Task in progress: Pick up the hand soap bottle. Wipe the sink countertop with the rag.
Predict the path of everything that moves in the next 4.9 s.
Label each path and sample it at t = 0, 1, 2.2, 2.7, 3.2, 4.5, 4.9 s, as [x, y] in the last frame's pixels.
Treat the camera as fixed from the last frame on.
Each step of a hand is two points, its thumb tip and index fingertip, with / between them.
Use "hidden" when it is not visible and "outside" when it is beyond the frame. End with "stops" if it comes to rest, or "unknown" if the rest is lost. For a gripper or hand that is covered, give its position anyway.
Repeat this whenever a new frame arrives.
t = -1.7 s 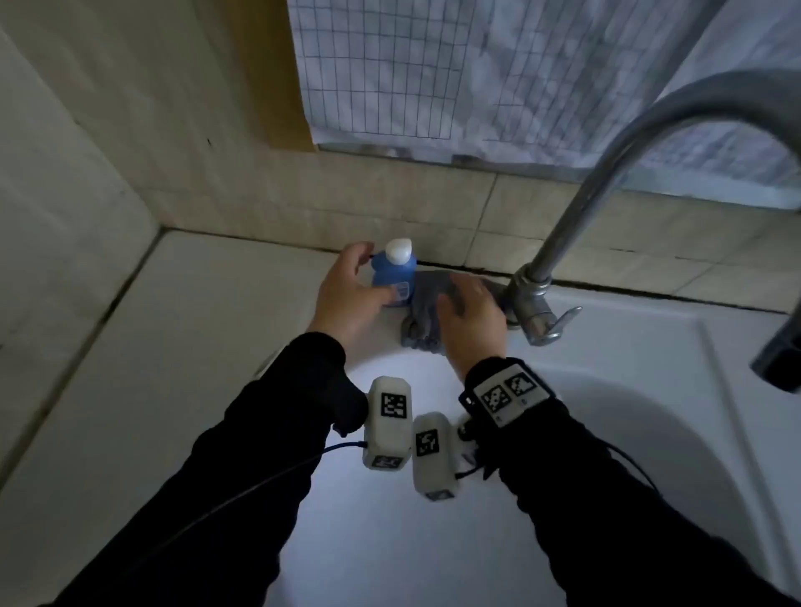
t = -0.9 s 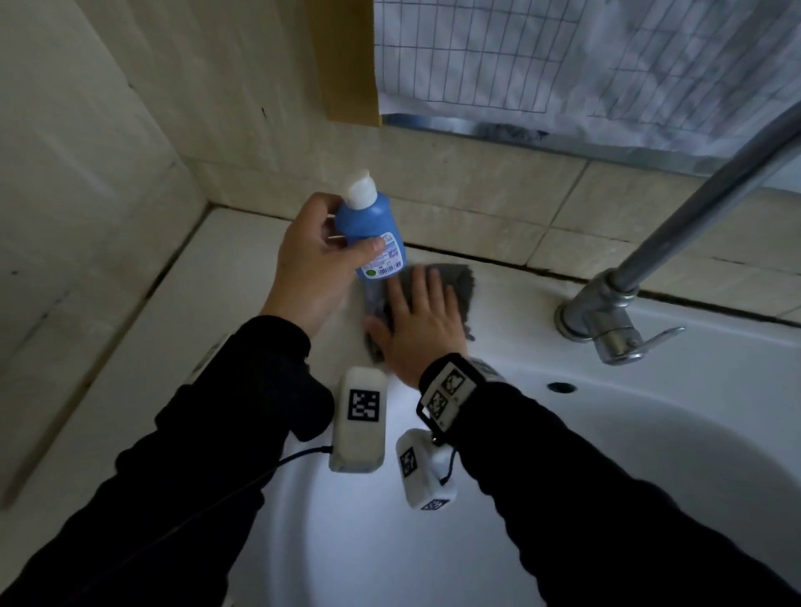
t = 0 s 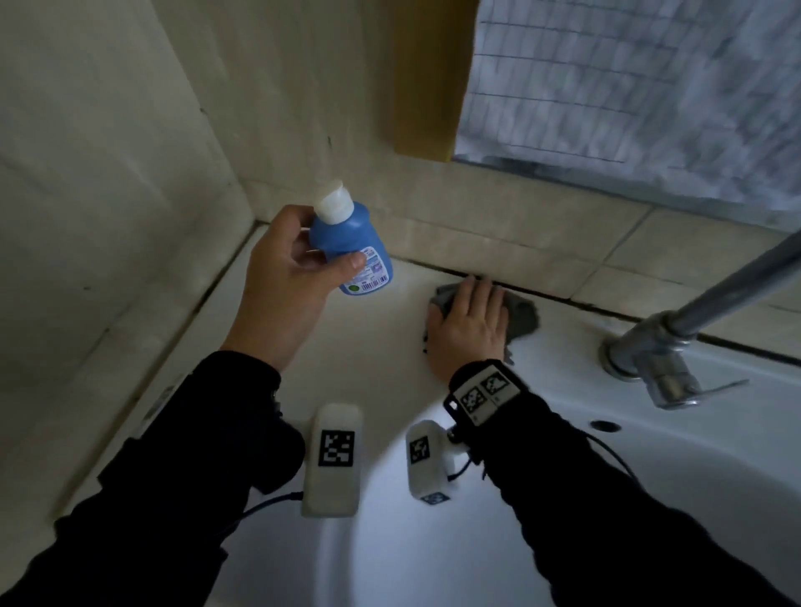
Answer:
blue hand soap bottle: [350, 247] [528, 305] stops
gray rag: [488, 313] [561, 378] [349, 366] [327, 325] [274, 275] [347, 477] [365, 399]
left hand: [363, 255]/[338, 220] [543, 320]/[541, 284] [232, 320]/[218, 306] [168, 334]/[153, 319] [127, 353]/[120, 336] [340, 470]/[349, 417] [366, 417]/[348, 359]
right hand: [434, 304]/[471, 280] [533, 412]/[534, 373] [286, 408]/[296, 363] [295, 306]/[292, 275] [235, 299]/[251, 266] [327, 511]/[310, 477] [482, 423]/[474, 399]

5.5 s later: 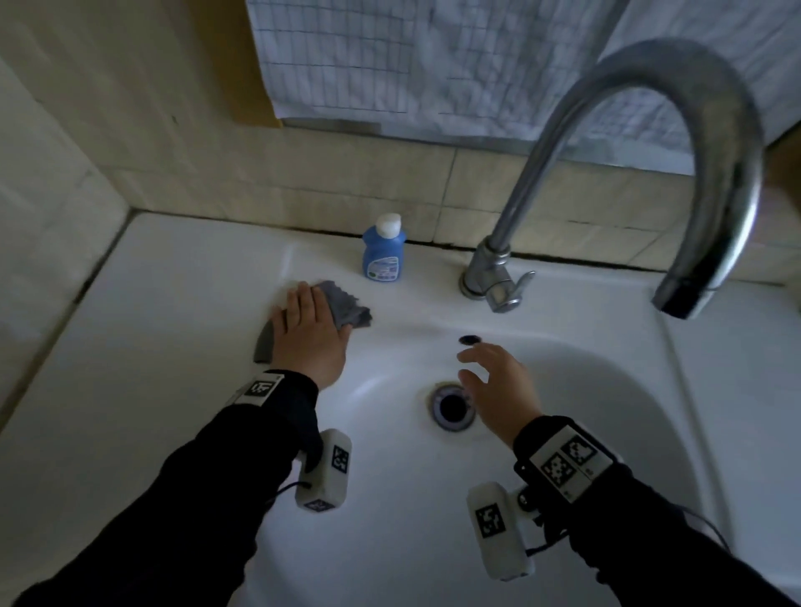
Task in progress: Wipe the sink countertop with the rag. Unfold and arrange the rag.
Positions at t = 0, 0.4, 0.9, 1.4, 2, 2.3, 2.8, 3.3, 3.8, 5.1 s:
gray rag: [319, 315] [437, 320] [550, 324] [556, 297] [709, 408] [745, 476] [719, 302] outside outside [573, 377]
left hand: [347, 323]/[317, 290] [455, 326]/[436, 292] [559, 341]/[541, 300] [577, 318]/[561, 284] [739, 465]/[726, 426] [753, 518]/[780, 491] [740, 329]/[719, 294] outside outside [562, 376]/[575, 368]
right hand: [465, 368]/[458, 356] [520, 361]/[512, 346] [597, 356]/[586, 339] [685, 357]/[673, 341] outside outside outside outside outside [662, 375]/[647, 362]

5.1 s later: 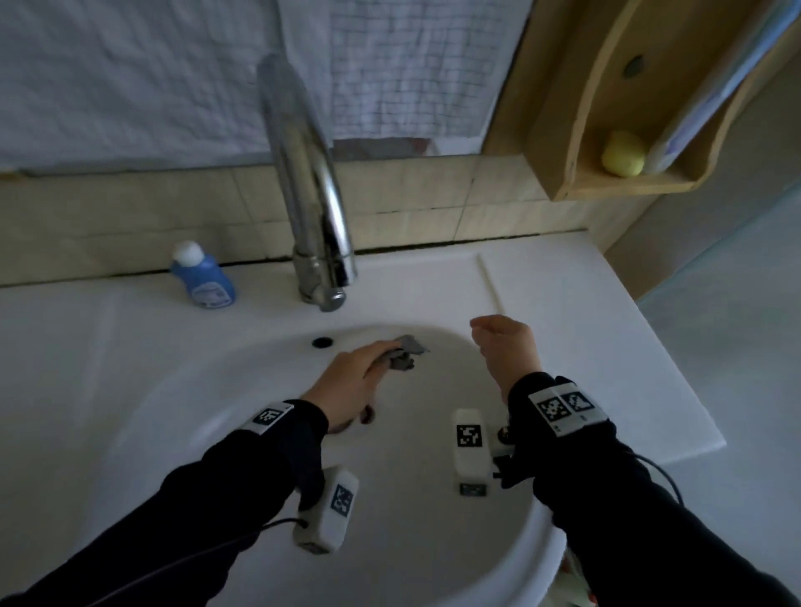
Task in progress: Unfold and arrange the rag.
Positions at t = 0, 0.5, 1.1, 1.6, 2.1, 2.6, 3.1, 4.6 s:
gray rag: [400, 353] [259, 366] [203, 350] [230, 353] [240, 346] [222, 337] [216, 376] [212, 356]
left hand: [388, 355]/[404, 344] [266, 367]/[266, 330] [175, 343]/[177, 339] [214, 362]/[206, 327] [229, 358]/[217, 335] [199, 334]/[189, 334] [197, 343]/[203, 336] [159, 317]/[195, 340]
right hand: [474, 330]/[463, 322] [276, 370]/[272, 366] [259, 333]/[235, 328] [270, 333]/[258, 315] [249, 324]/[246, 320] [251, 369]/[239, 333] [226, 367]/[224, 345] [216, 289]/[196, 296]

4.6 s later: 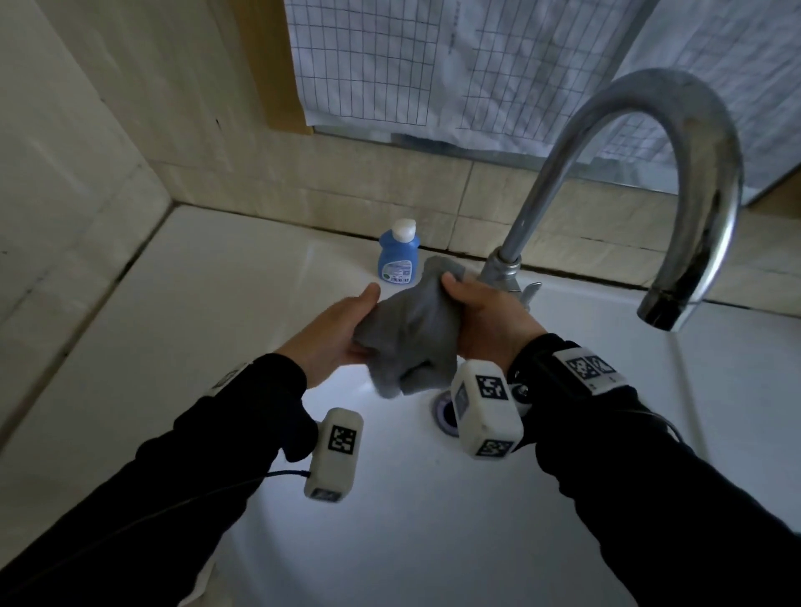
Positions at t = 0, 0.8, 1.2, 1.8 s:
gray rag: [413, 334] [402, 332] [400, 346] [377, 329]
left hand: [380, 283]/[395, 313] [368, 317]/[362, 318] [363, 288]/[364, 287] [338, 323]/[345, 314]
right hand: [441, 275]/[422, 276] [437, 313]/[440, 306] [438, 290]/[446, 280] [416, 327]/[407, 317]

